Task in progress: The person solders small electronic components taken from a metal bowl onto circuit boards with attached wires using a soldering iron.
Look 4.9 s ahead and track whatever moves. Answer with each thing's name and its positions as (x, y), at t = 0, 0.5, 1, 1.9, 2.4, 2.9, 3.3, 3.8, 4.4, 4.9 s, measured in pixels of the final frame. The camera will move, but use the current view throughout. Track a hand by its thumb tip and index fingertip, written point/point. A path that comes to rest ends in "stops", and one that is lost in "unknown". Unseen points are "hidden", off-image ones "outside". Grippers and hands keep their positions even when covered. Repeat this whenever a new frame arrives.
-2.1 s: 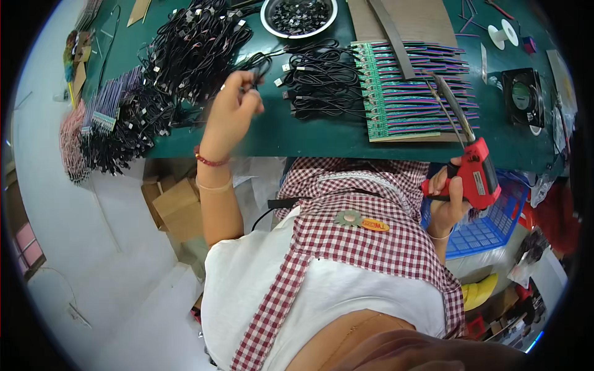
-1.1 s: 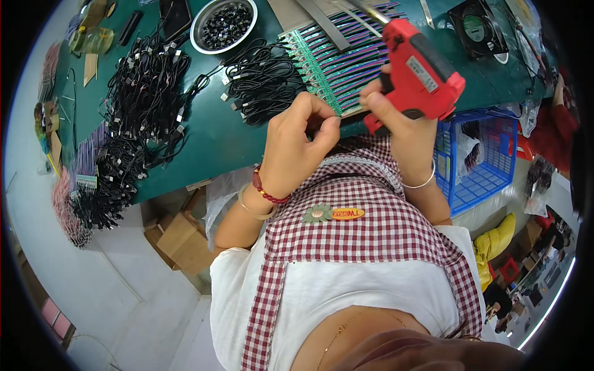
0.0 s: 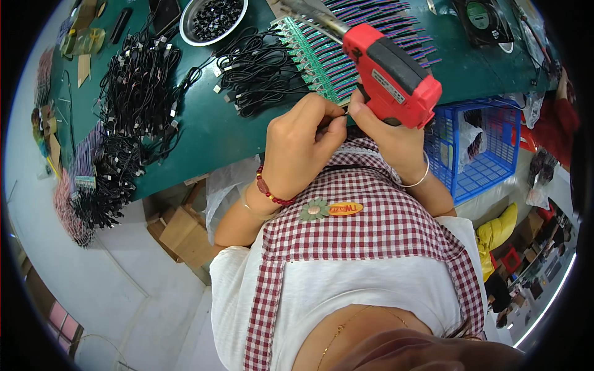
red soldering gun: (385, 70) (391, 69) (434, 98) (425, 154) (423, 155) (428, 156) (440, 139) (451, 117) (452, 106) (388, 62)
coiled black USB cable: (324, 128) (319, 124) (255, 118) (253, 115) (253, 115) (248, 117) (243, 118) (248, 114) stops
coiled black USB cable: hidden hidden hidden hidden hidden hidden hidden hidden (189, 106) (266, 124)
left hand: (337, 119)/(332, 118) (333, 113)/(327, 113) (314, 100)/(311, 100) stops
right hand: (354, 109)/(355, 98) (350, 112)/(360, 79) (410, 121)/(407, 97) (402, 169)/(404, 159) (401, 172)/(402, 162) (405, 171)/(406, 161) (417, 155)/(414, 133) (433, 132)/(426, 112) (431, 123)/(423, 100) (359, 103)/(362, 69)

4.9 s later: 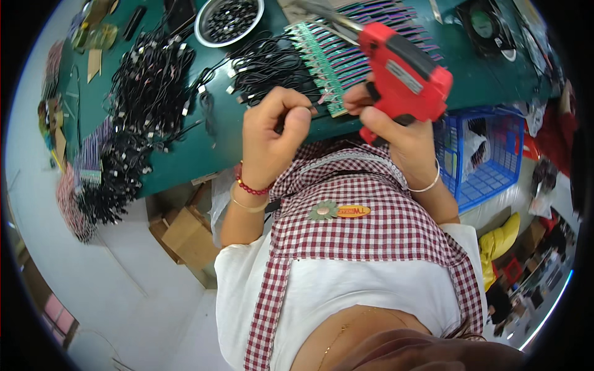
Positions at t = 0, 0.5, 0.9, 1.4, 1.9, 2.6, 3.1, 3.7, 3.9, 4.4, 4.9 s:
red soldering gun: (401, 69) (391, 78) (402, 78) (398, 78) (441, 151) (426, 163) (432, 165) (427, 168) (432, 169) (459, 140) (417, 28)
coiled black USB cable: (281, 122) (320, 134) (332, 132) (329, 129) (263, 122) (259, 124) (260, 124) (264, 124) (264, 124) (264, 124) (302, 119)
left hand: (301, 108)/(304, 107) (332, 128)/(331, 124) (340, 123)/(333, 121) (339, 117)/(335, 114) (327, 104)/(324, 102) stops
right hand: (372, 107)/(375, 74) (358, 120)/(360, 106) (367, 118)/(366, 103) (373, 114)/(375, 103) (420, 165)/(422, 148) (407, 178)/(410, 167) (411, 179)/(413, 171) (406, 183)/(409, 175) (408, 184)/(411, 175) (439, 154)/(432, 132) (418, 36)/(390, 22)

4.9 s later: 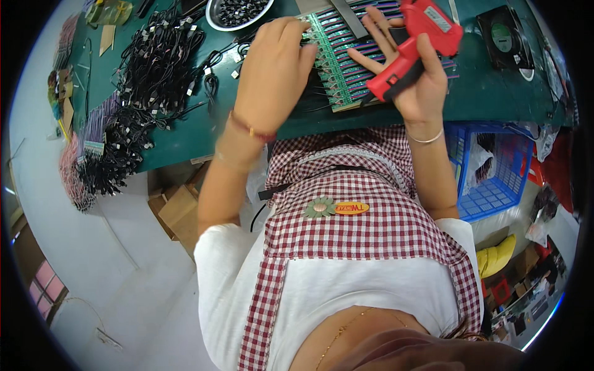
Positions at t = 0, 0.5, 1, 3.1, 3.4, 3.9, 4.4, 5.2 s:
red soldering gun: (426, 28) (416, 26) (411, 29) (404, 26) (407, 33) (408, 32) (414, 35) (413, 37)
green circuit board strip with purple wires: (362, 58) (354, 56) (349, 57) (342, 55) (345, 57) (348, 59) (345, 63) (348, 67)
coiled black USB cable: (299, 111) (285, 111) (278, 113) (274, 123) (275, 124) (274, 125) (273, 131) (282, 131)
left hand: (311, 50)/(307, 33) (313, 29)/(288, 16) (307, 29)/(294, 31) (305, 45)/(304, 34) (310, 43)/(309, 30) (311, 43)/(311, 39) (308, 54)/(317, 37) (319, 54)/(314, 56)
right hand: (426, 36)/(398, 19) (404, 32)/(385, 22) (398, 36)/(382, 26) (392, 28)/(375, 21) (399, 31)/(383, 24) (398, 32)/(383, 25) (409, 39)/(389, 28) (402, 39)/(382, 30)

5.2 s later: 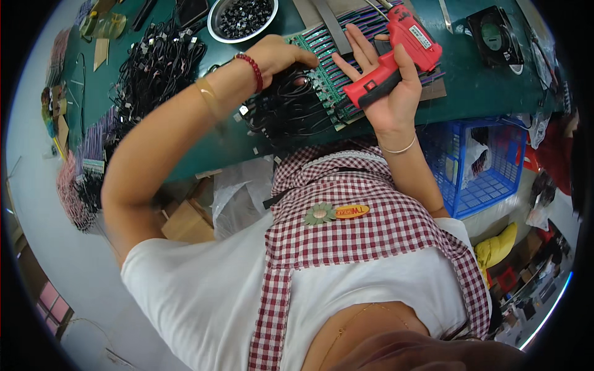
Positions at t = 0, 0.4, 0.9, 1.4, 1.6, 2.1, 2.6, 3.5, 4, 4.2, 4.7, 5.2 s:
red soldering gun: (411, 43) (404, 40) (399, 40) (404, 44) (413, 37) (426, 31) (428, 29) (446, 47) (425, 27) (424, 29) (414, 26) (412, 25)
green circuit board strip with purple wires: (345, 72) (342, 61) (329, 61) (334, 73) (340, 71) (89, 199) (93, 170) (96, 152) stops
green circuit board strip with purple wires: hidden hidden hidden hidden hidden (341, 67) (341, 67) (341, 67) (341, 67) (354, 58) (340, 56) (336, 55)
coiled black USB cable: (285, 139) (286, 133) (287, 134) (284, 141) (284, 141) (172, 182) hidden hidden hidden hidden hidden hidden
left hand: (319, 61)/(313, 64) (313, 57)/(308, 56) (304, 59)/(298, 57) (304, 60)/(308, 54) (302, 58)/(307, 54) (73, 199)/(73, 185) (76, 185)/(70, 197) (72, 185)/(70, 191) (304, 68)/(292, 84) (328, 47)/(312, 60) (309, 44)/(304, 55) (310, 44)/(309, 54)
right hand: (401, 46)/(381, 37) (397, 42)/(376, 33) (388, 39)/(372, 31) (396, 42)/(379, 37) (409, 33)/(391, 29) (418, 28)/(399, 21) (426, 31)/(410, 21) (428, 35)/(410, 21) (409, 31)/(397, 24) (409, 31)/(395, 24) (399, 31)/(387, 22) (400, 33)/(387, 23)

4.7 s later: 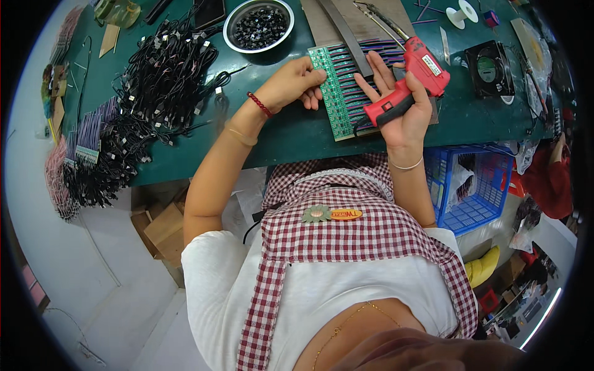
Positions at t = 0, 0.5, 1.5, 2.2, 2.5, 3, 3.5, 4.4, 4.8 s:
red soldering gun: (423, 70) (422, 69) (466, 92) (406, 87) (389, 96) (427, 96) (410, 99) (404, 103) (405, 105)
small black electronic component: hidden hidden hidden (364, 120) (357, 124) (310, 59) stops
left hand: (326, 72)/(318, 81) (328, 72)/(324, 80) (258, 32)/(257, 26) (358, 116)/(357, 114) (352, 124)/(349, 124) (308, 59)/(306, 66) stops
right hand: (410, 74)/(400, 63) (410, 75)/(400, 64) (457, 102)/(445, 88) (373, 114)/(379, 99) (363, 125)/(367, 114) (403, 117)/(403, 105) (389, 120)/(393, 119) (381, 125)/(387, 121) (382, 128)/(387, 124)

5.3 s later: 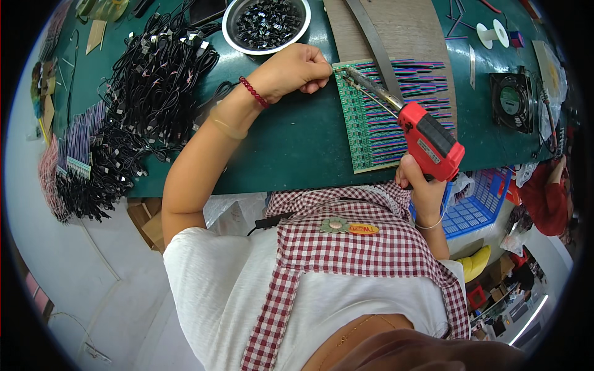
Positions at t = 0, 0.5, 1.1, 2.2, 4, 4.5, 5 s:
red soldering gun: (428, 137) (434, 135) (464, 140) (417, 135) (424, 143) stops
small black electronic component: hidden hidden hidden (380, 160) (334, 76) stops
left hand: (330, 71)/(323, 76) (329, 71)/(323, 76) (274, 27)/(270, 18) (373, 156)/(367, 153) (331, 78)/(325, 83) unknown
right hand: (402, 158)/(406, 153) (407, 155)/(411, 154) (436, 154)/(436, 134) (383, 163)/(386, 153) (405, 161)/(405, 149) (402, 164)/(401, 159) (401, 163)/(402, 163)

